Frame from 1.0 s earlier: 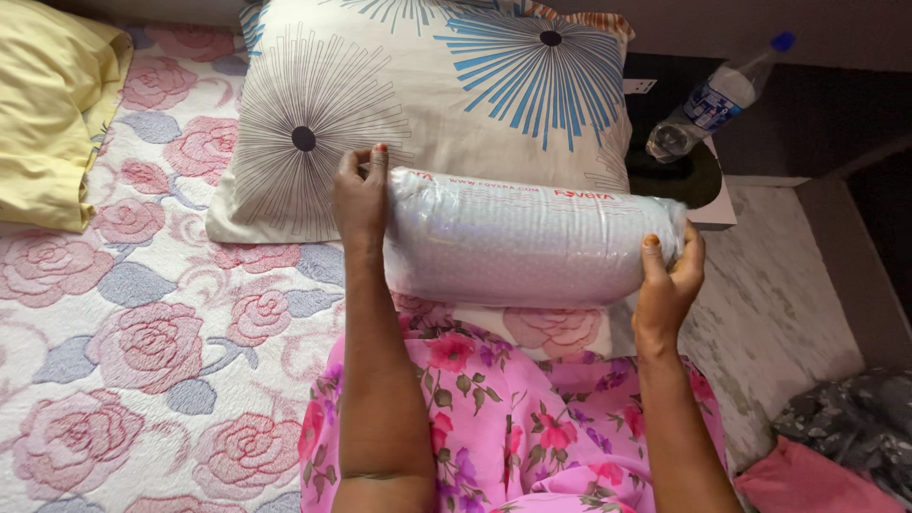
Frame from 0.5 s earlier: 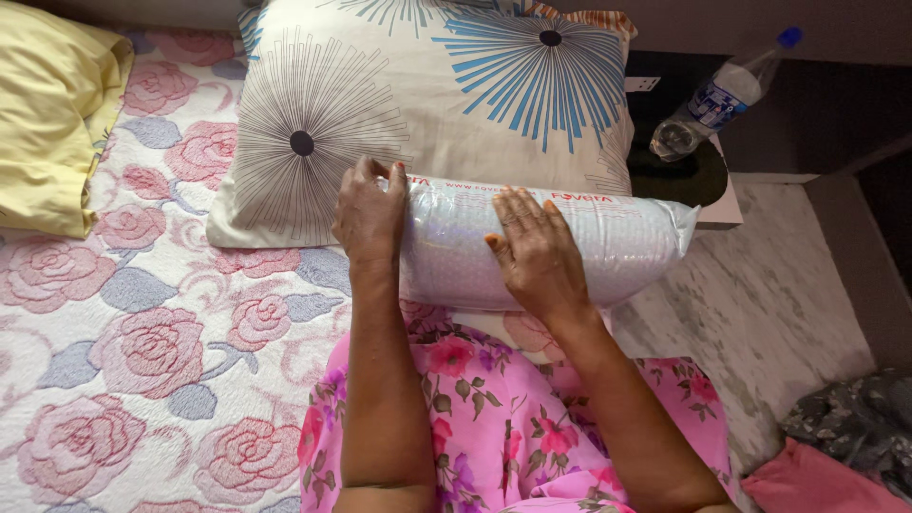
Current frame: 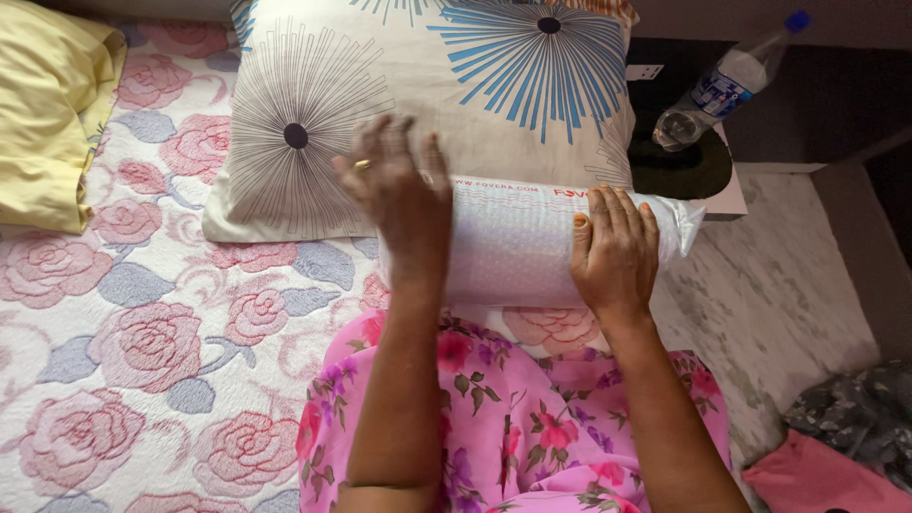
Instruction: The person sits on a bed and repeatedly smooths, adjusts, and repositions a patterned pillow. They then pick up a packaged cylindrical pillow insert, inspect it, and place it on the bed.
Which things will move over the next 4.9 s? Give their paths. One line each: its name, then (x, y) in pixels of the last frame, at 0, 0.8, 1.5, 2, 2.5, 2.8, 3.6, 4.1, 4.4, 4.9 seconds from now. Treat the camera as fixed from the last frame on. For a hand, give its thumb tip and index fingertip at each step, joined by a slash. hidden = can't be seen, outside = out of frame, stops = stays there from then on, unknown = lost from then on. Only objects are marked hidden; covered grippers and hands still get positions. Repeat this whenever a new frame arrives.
plastic-wrapped cylindrical pillow: (533, 242) (532, 248) (525, 253) (530, 254) (536, 261) (532, 259) (534, 288) (526, 292) (526, 297) (528, 301)
left hand: (435, 139)/(414, 125) (580, 205)/(557, 197) (576, 207)/(556, 204) (577, 208)/(555, 206) (482, 170)/(458, 177) (479, 176)/(457, 192) (401, 147)/(396, 167) (410, 191)/(392, 220) (413, 192)/(395, 221) (492, 210)/(464, 221)
right hand: (581, 216)/(595, 189) (650, 223)/(659, 198) (690, 233)/(695, 242) (591, 224)/(600, 206) (611, 239)/(616, 220) (560, 231)/(569, 209) (639, 277)/(646, 262) (442, 270)/(460, 227) (397, 300)/(408, 243) (544, 277)/(563, 245)

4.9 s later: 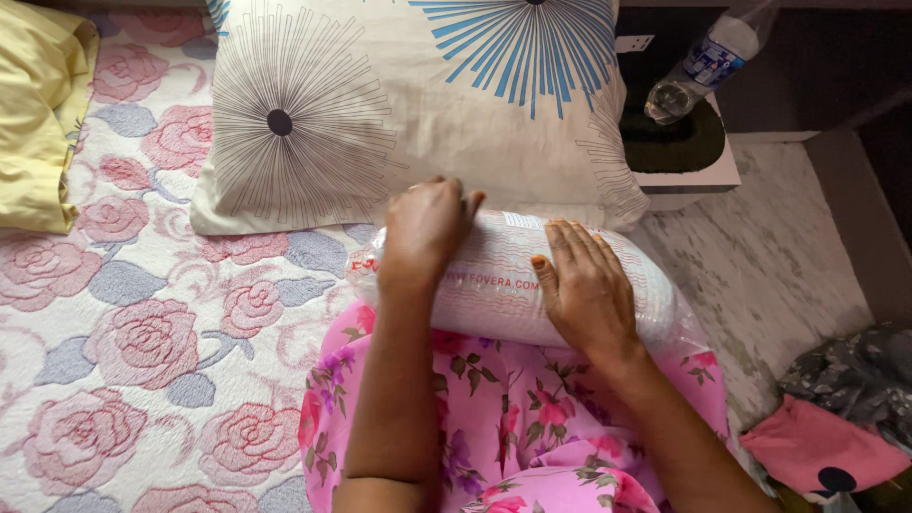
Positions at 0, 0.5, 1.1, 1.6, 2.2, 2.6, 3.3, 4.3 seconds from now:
plastic-wrapped cylindrical pillow: (522, 282) (519, 282) (511, 293) (535, 267) (532, 262) (527, 258) (531, 264) (532, 249)
left hand: (481, 193)/(454, 205) (569, 228)/(548, 233) (426, 189)/(397, 213) (435, 175)/(406, 202) (595, 218)/(584, 202) (576, 224)/(564, 197) (492, 177)/(477, 180) (411, 150)/(411, 175)
right hand: (535, 257)/(555, 224) (633, 252)/(630, 237) (651, 280)/(603, 282) (687, 267)/(658, 245) (652, 252)/(674, 230) (600, 255)/(609, 224) (604, 263)/(616, 230) (672, 269)/(630, 254)

